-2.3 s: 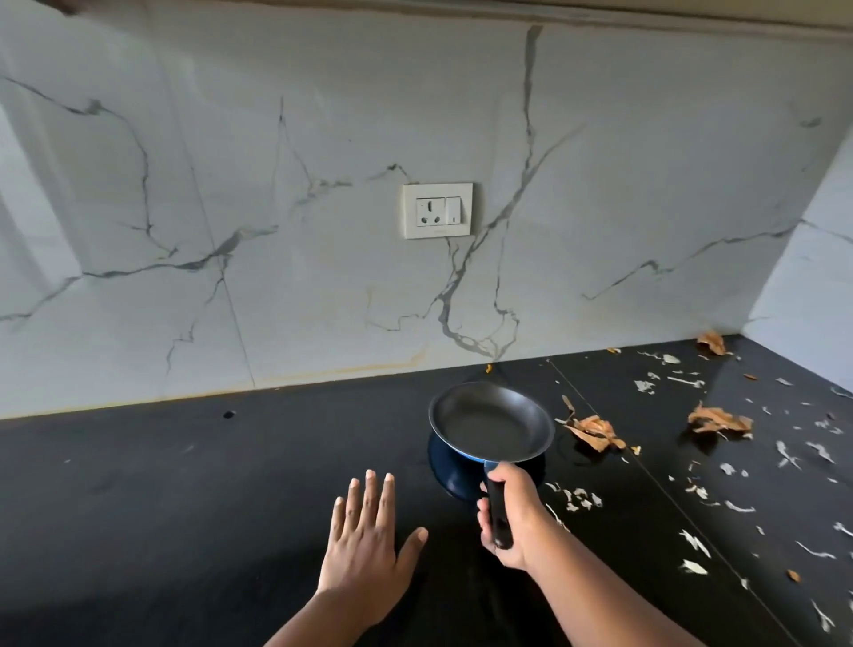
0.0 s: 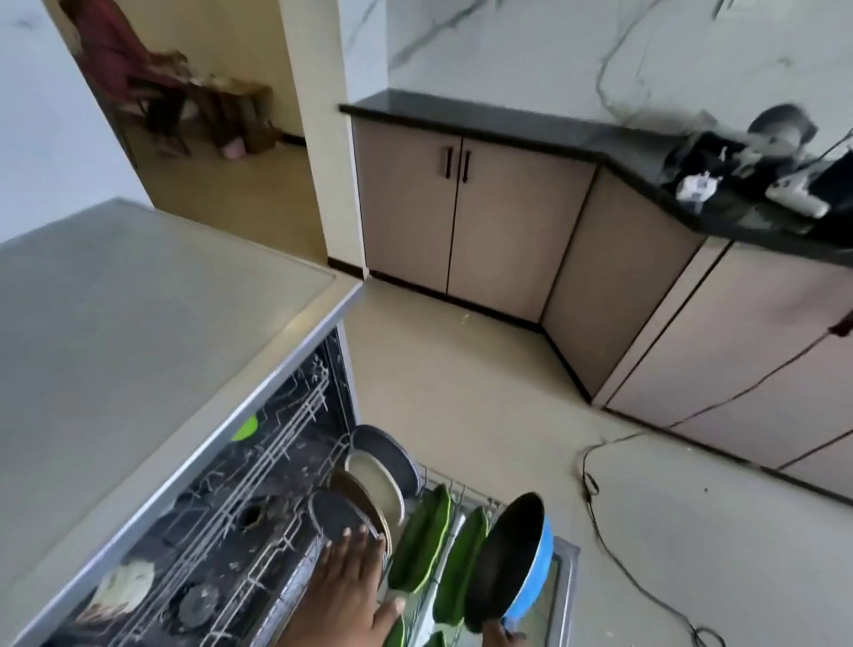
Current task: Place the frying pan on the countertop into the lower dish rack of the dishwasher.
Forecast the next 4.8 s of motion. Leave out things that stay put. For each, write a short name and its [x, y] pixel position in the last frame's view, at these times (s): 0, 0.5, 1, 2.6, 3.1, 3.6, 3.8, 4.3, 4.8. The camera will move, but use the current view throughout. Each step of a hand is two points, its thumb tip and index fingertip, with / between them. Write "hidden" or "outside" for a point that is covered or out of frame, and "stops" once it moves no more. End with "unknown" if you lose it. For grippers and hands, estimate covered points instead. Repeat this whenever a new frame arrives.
blue frying pan: hidden [526, 555] [512, 552] [489, 578] [495, 575] stops
wire dish rack with plates: [386, 560] [386, 560] [386, 560] [386, 560] [387, 599] [391, 590] [394, 594] [358, 569] [289, 538]

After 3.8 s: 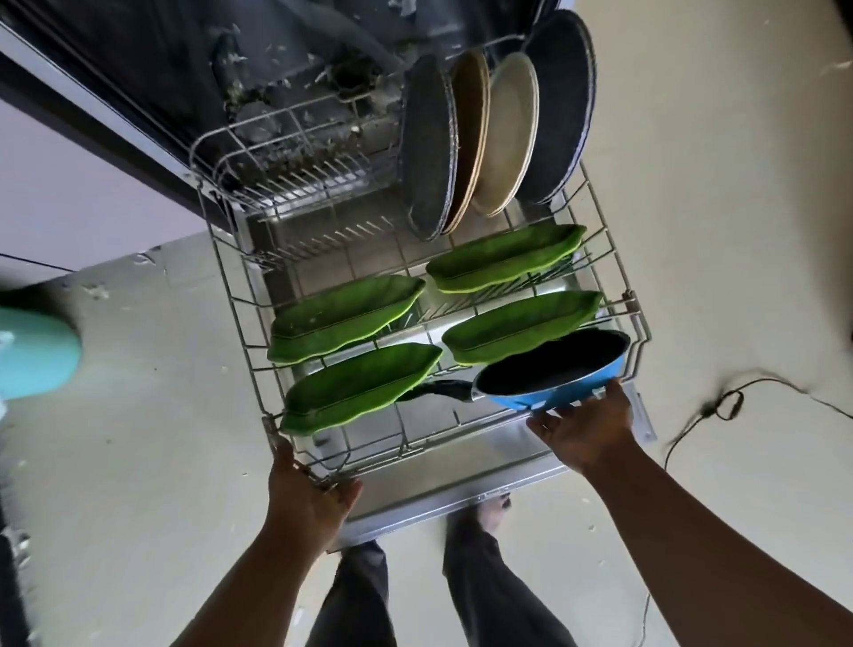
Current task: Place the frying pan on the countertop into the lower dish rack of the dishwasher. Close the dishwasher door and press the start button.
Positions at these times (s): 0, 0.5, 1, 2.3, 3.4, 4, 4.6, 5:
wire dish rack with plates: [420, 273] [400, 205] [353, 102] [361, 127] [361, 127] hidden hidden hidden
steel dishwasher door: [440, 354] [440, 354] [440, 354] [440, 354] [481, 322] outside outside outside
left hand: [294, 434]/[331, 440] [242, 352]/[294, 357] [202, 192]/[256, 205] [357, 551]/[399, 559] outside/[221, 629] unknown
right hand: [597, 375]/[560, 376] [550, 304]/[526, 291] [494, 135]/[469, 128] [568, 462]/[552, 470] [748, 432]/[674, 426] unknown

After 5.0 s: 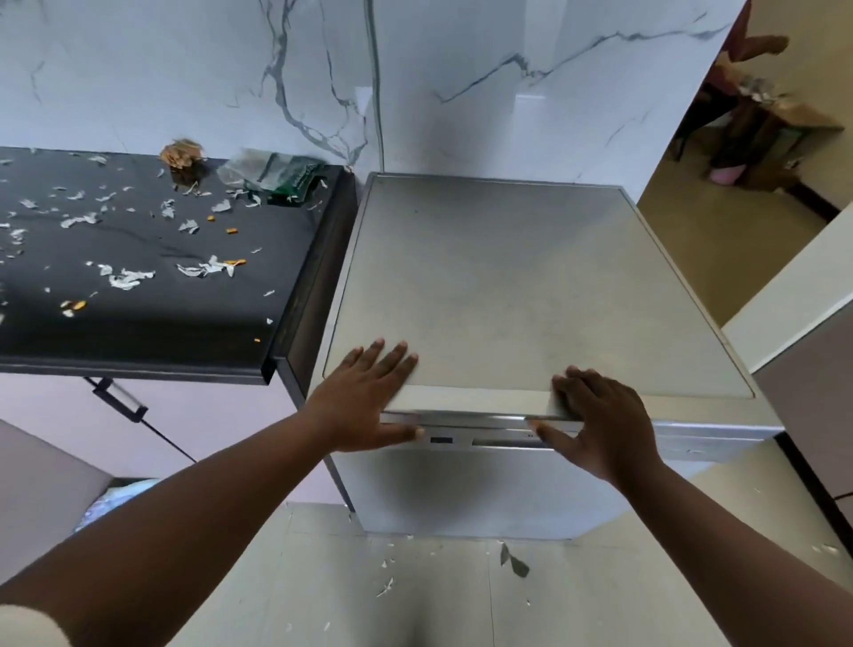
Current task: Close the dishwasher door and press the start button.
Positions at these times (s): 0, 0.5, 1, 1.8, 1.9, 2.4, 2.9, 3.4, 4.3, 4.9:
left hand: [421, 427]/[415, 349] [411, 316]/[380, 276] [378, 212]/[342, 175] [342, 105]/[318, 76] [341, 118]/[317, 94] [366, 207]/[355, 171] [407, 367]/[399, 324] [379, 473]/[366, 392] [368, 431]/[354, 383] [369, 437]/[364, 395]
right hand: [536, 424]/[558, 393] [437, 313]/[450, 275] [374, 204]/[385, 172] [383, 33]/outside [383, 41]/outside [359, 182]/[373, 143] [403, 348]/[415, 319] [452, 468]/[467, 393] [423, 422]/[468, 387] [423, 423]/[467, 387]

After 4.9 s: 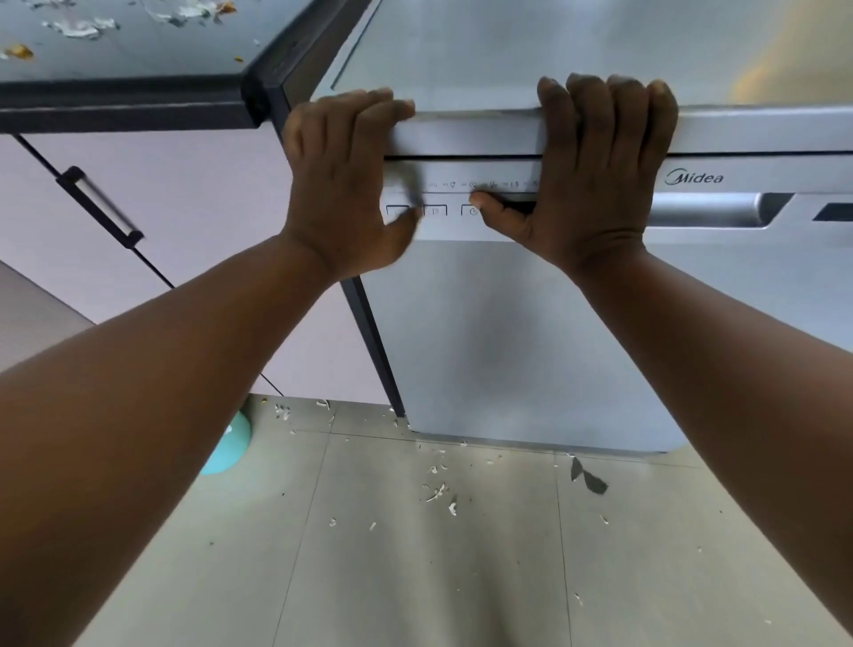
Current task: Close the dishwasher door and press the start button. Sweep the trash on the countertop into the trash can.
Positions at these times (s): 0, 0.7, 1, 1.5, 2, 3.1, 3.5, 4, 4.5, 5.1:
left hand: [406, 199]/[395, 102] [431, 73]/[407, 105] [433, 72]/[418, 95] [398, 46]/[374, 60] [190, 8]/outside outside outside outside outside outside
right hand: [491, 169]/[573, 80] [492, 95]/[543, 83] [492, 113]/[536, 82] [451, 69]/[512, 41] outside outside outside outside outside outside

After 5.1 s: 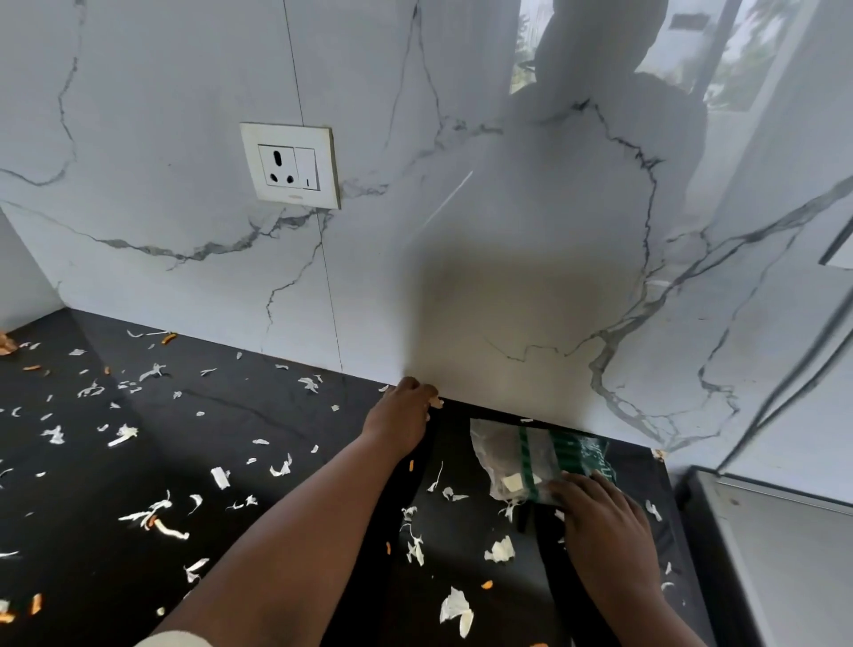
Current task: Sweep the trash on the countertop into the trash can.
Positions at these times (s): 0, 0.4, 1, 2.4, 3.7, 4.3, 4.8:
green and clear plastic wrapper: [538, 462] [524, 478] outside outside outside outside outside
crumpled brown paper ball: [429, 399] [390, 437] outside outside outside outside outside
left hand: [420, 403]/[435, 390] [384, 441]/[398, 423] outside outside outside outside outside
right hand: [573, 533]/[550, 502] [563, 538]/[544, 513] outside outside outside outside outside

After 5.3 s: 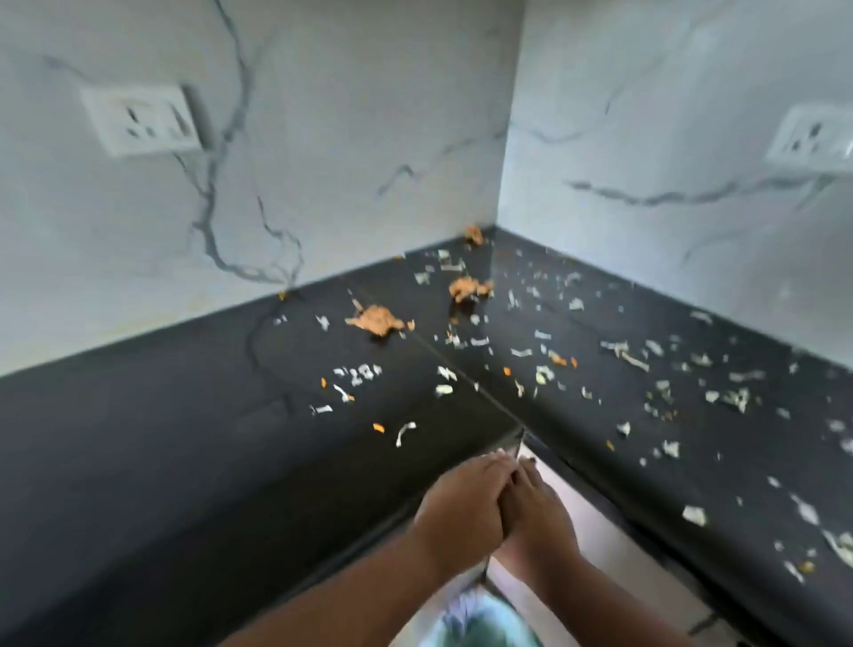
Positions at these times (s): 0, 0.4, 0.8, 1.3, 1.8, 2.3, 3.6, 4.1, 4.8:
crumpled brown paper scrap: [376, 320] [376, 320] [376, 320] [386, 321] [384, 297] [410, 298] [497, 620] hidden hidden
crumpled brown paper scrap: [468, 288] [468, 288] [468, 288] [467, 281] [464, 282] [469, 289] [520, 644] hidden hidden
left hand: [504, 488]/[518, 464] [408, 369]/[386, 321] [385, 332]/[365, 297] [378, 330]/[394, 306] [380, 304]/[389, 295] [414, 310]/[419, 299] [506, 640]/[492, 615] outside [543, 550]/[516, 474]
right hand: [489, 513]/[492, 493] [420, 376]/[433, 327] [448, 336]/[461, 298] [465, 293]/[464, 263] [467, 294]/[454, 294] [478, 305]/[450, 288] [515, 634]/[511, 636] outside [529, 550]/[546, 499]

